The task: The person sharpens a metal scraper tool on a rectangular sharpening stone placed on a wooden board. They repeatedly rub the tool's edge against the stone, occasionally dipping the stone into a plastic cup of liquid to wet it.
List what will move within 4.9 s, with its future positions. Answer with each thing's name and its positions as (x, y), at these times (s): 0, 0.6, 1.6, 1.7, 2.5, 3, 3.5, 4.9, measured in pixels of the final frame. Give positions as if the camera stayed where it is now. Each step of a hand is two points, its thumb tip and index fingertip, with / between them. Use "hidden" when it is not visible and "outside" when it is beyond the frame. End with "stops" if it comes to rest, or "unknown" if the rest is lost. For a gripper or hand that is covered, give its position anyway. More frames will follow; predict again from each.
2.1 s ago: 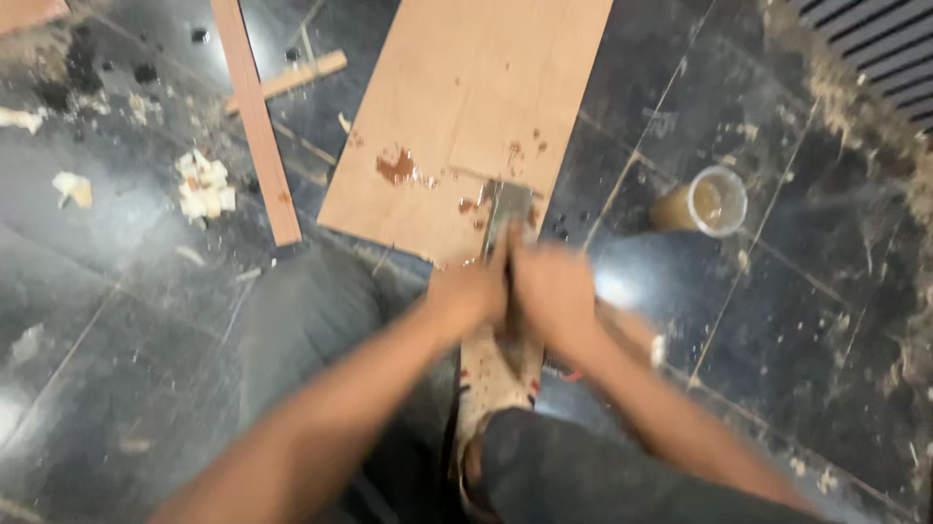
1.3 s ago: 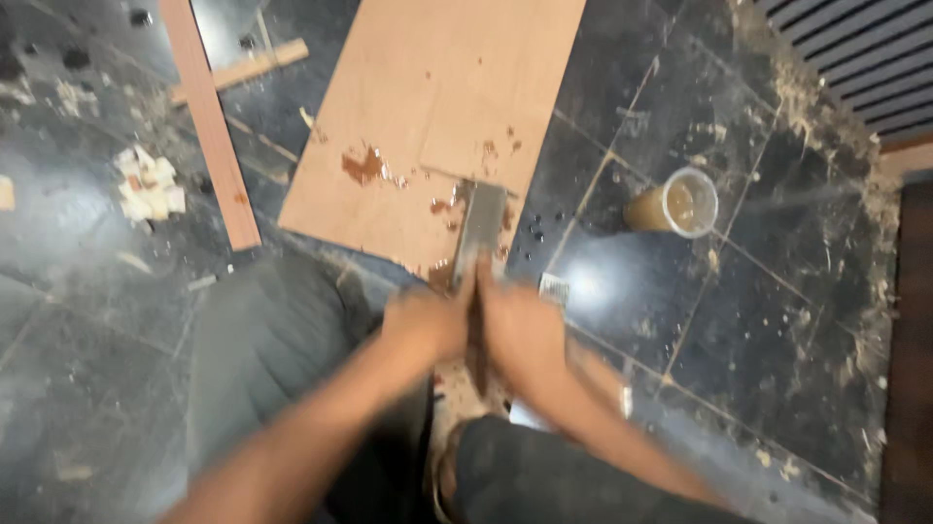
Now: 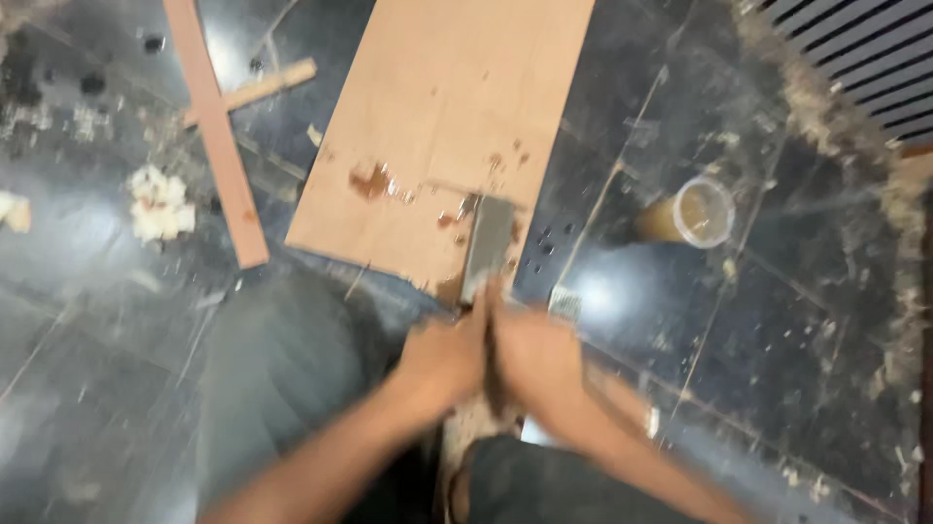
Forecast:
wide metal chisel with wooden handle: (571, 358) (572, 279) (582, 325) (584, 264) (601, 246) (581, 242) (567, 329) (540, 292)
left hand: (478, 275)/(485, 234) (468, 293)/(478, 227) (485, 303)/(490, 239) (472, 292)/(487, 216) (507, 262)/(515, 201) (485, 279)/(480, 250) (475, 295)/(481, 232) (451, 284)/(455, 218)
right hand: (509, 285)/(502, 252) (507, 267)/(505, 222) (522, 298)/(520, 246) (518, 266)/(522, 229) (543, 243)/(545, 209) (509, 232)/(505, 179) (508, 283)/(497, 225) (486, 270)/(479, 222)

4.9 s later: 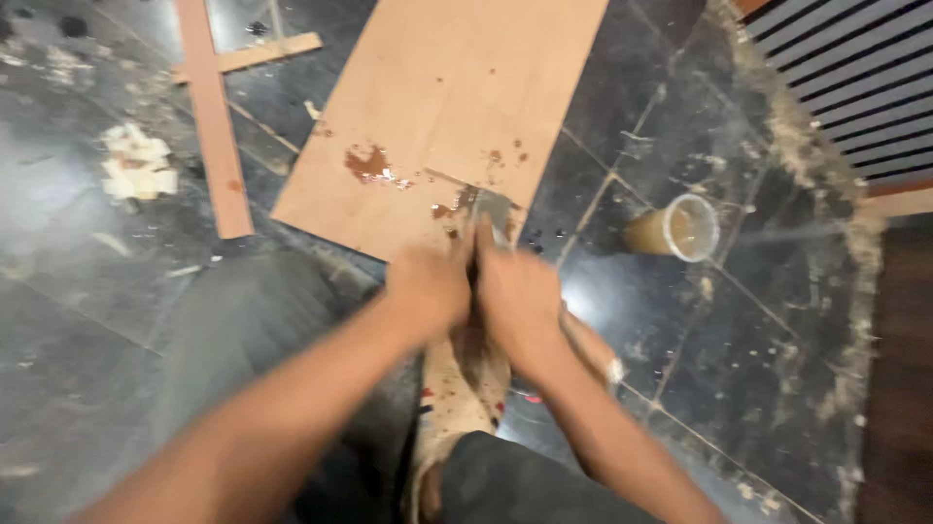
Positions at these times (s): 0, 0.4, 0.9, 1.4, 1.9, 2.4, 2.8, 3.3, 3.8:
wide metal chisel with wooden handle: (550, 301) (559, 275) (558, 269) (569, 322) (577, 410) (583, 336) (566, 355) (584, 306) (607, 283)
left hand: (461, 287)/(469, 222) (471, 284)/(479, 211) (472, 291)/(470, 224) (502, 294)/(477, 254) (513, 309)/(499, 268) (489, 306)/(496, 245) (470, 327)/(483, 261) (487, 294)/(499, 231) (520, 276)/(529, 226)
right hand: (498, 276)/(494, 228) (497, 248)/(499, 200) (499, 262)/(497, 214) (517, 301)/(513, 256) (527, 325)/(521, 266) (527, 294)/(526, 239) (518, 311)/(513, 255) (535, 279)/(536, 238) (544, 265)/(552, 218)

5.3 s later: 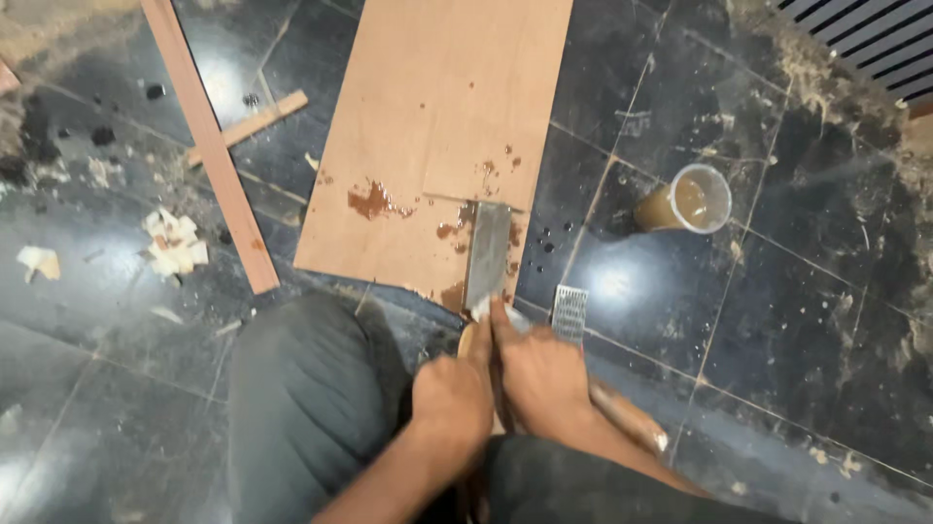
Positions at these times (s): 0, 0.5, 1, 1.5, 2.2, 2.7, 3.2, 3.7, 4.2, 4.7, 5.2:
wide metal chisel with wooden handle: (573, 377) (602, 256) (613, 278) (600, 289) (585, 335) (570, 268) (570, 315) (570, 282) (584, 265) (586, 308) (604, 347)
gray rectangular sharpening stone: (488, 256) (479, 263) (496, 239) (506, 225) (490, 229) stops
left hand: (474, 363)/(473, 295) (479, 258)/(511, 231) (463, 249)/(462, 237) (492, 260)/(462, 248) (476, 292)/(486, 249) (479, 287)/(482, 221) (478, 296)/(477, 237) (482, 280)/(474, 222) (492, 294)/(498, 224) (496, 296)/(500, 232) (505, 313)/(509, 241)
right hand: (514, 328)/(496, 270) (587, 258)/(594, 225) (593, 268)/(604, 238) (583, 275)/(593, 243) (527, 315)/(520, 293) (509, 266)/(498, 214) (514, 274)/(498, 223) (514, 262)/(496, 218) (526, 259)/(519, 215) (531, 282)/(519, 235) (538, 295)/(523, 236)

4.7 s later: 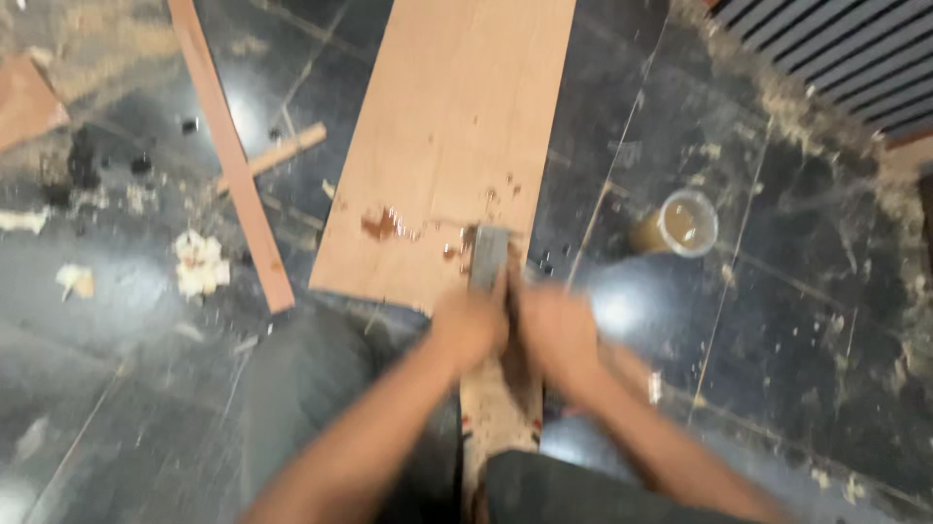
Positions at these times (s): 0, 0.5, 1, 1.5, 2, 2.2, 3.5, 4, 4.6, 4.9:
wide metal chisel with wooden handle: (583, 330) (600, 369) (548, 242) (493, 243) (401, 205) (404, 211) (403, 211) (419, 214) (544, 297) (547, 315)
left hand: (497, 317)/(502, 256) (505, 334)/(511, 264) (564, 266)/(543, 225) (513, 238)/(510, 245) (427, 208)/(423, 215) (428, 210)/(423, 217) (432, 209)/(429, 217) (451, 215)/(448, 223) (514, 331)/(494, 317) (494, 328)/(496, 324)
right hand: (531, 304)/(520, 258) (537, 316)/(524, 259) (566, 207)/(566, 183) (679, 187)/(694, 224) (514, 206)/(491, 223) (584, 215)/(564, 202) (511, 251)/(514, 246) (521, 266)/(508, 248) (521, 257)/(514, 266) (526, 275)/(505, 267)

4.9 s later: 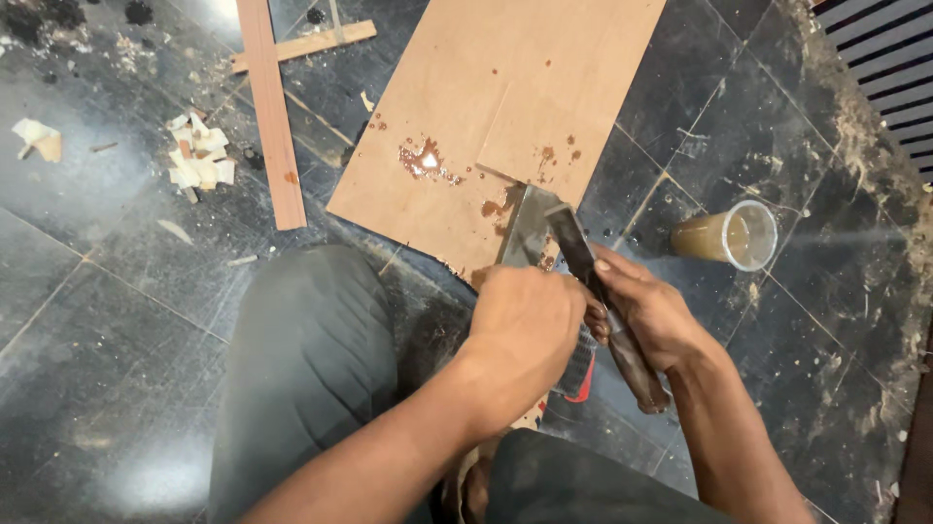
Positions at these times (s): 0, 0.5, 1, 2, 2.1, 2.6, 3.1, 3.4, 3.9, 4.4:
wide metal chisel with wooden handle: (606, 309) (606, 294) (593, 319) (600, 263) (600, 269) (589, 357) (599, 382) (605, 344) (594, 385) (601, 326)
left hand: (557, 317)/(558, 311) (538, 291)/(531, 275) (529, 359)/(527, 306) (533, 312)/(526, 266) (527, 319)/(521, 286) (537, 392)/(531, 311) (546, 353)/(558, 289) (550, 352)/(543, 295) (534, 364)/(541, 299) (540, 340)/(543, 267)
right hand: (595, 261)/(567, 244) (568, 278)/(556, 234) (559, 301)/(544, 233) (555, 271)/(551, 207) (546, 266)/(551, 242) (561, 320)/(556, 256) (562, 331)/(554, 296) (567, 315)/(566, 282) (560, 342)/(558, 274) (561, 315)/(559, 258)

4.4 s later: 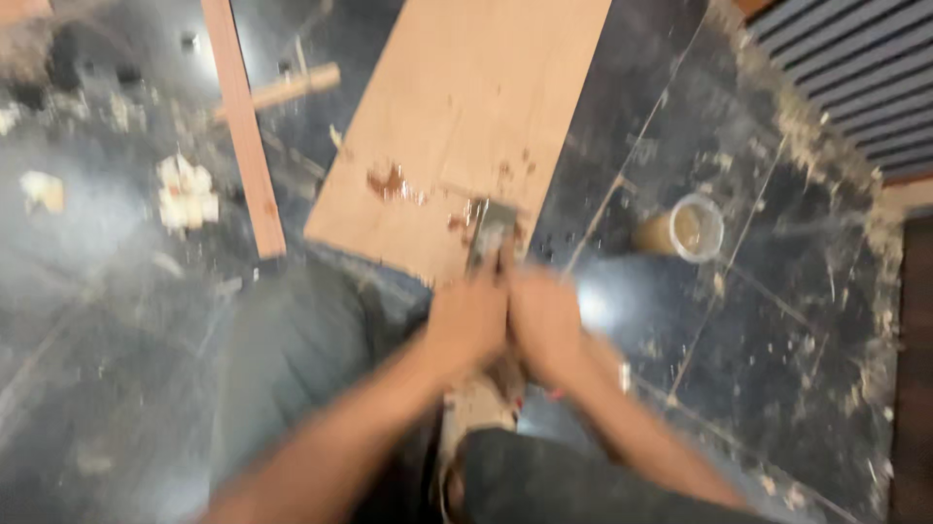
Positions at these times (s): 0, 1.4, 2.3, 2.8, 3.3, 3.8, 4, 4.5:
wide metal chisel with wooden handle: (557, 309) (583, 283) (568, 325) (566, 332) (572, 285) (572, 243) (565, 340) (574, 335)
left hand: (501, 328)/(498, 259) (522, 318)/(514, 257) (506, 317)/(502, 274) (502, 331)/(509, 279) (501, 288)/(498, 259) (500, 277)/(493, 262) (494, 335)/(490, 274) (509, 317)/(514, 264)
right hand: (520, 303)/(511, 249) (538, 272)/(536, 237) (535, 295)/(525, 231) (529, 298)/(521, 232) (528, 267)/(522, 202) (525, 242)/(526, 197) (523, 301)/(518, 239) (542, 300)/(532, 237)

